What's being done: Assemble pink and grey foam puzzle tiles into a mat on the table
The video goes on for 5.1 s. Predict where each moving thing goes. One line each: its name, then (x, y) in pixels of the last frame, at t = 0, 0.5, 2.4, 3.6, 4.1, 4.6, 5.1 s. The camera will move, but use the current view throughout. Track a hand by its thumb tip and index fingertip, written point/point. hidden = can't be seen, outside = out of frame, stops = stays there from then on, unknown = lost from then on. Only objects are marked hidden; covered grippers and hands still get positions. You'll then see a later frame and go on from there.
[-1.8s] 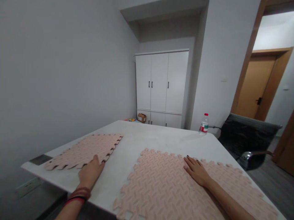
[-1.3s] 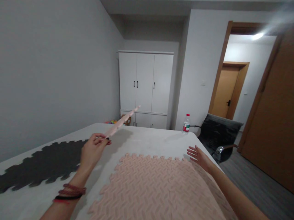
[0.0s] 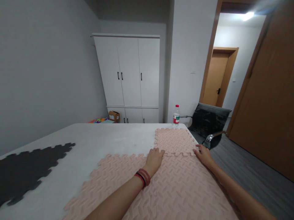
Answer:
dark grey foam puzzle tile: (28, 169) (28, 169) (1, 179) (138, 142) (137, 142) stops
left hand: (161, 156)/(163, 153) (170, 161)/(172, 154) (28, 181)/(16, 189) (114, 154)/(111, 152) (114, 155)/(110, 153) (113, 157)/(111, 154) (120, 156)/(124, 151)
right hand: (194, 149)/(195, 146) (184, 149)/(185, 144) (179, 152)/(182, 146) (150, 152)/(153, 149) (150, 152)/(152, 149) (151, 152)/(153, 149) (149, 155)/(149, 156)

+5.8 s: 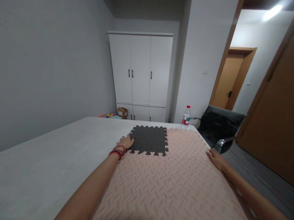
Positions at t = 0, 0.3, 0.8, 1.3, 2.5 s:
left hand: (135, 141)/(132, 137) (137, 143)/(133, 139) (162, 138)/(161, 133) (167, 137)/(166, 134) (169, 141)/(169, 135)

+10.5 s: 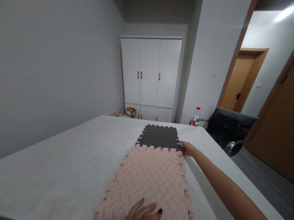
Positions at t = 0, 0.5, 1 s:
dark grey foam puzzle tile: (159, 136) (154, 121) (122, 161)
right hand: (178, 141)/(178, 145) (172, 138)/(172, 134) (164, 154)/(159, 152)

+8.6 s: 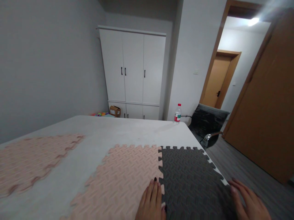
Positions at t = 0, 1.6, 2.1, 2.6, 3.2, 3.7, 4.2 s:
pink foam puzzle tile: hidden hidden hidden (91, 109) (180, 135) (177, 134) (174, 136)
left hand: (157, 204)/(160, 186) (78, 182)/(74, 166) unknown

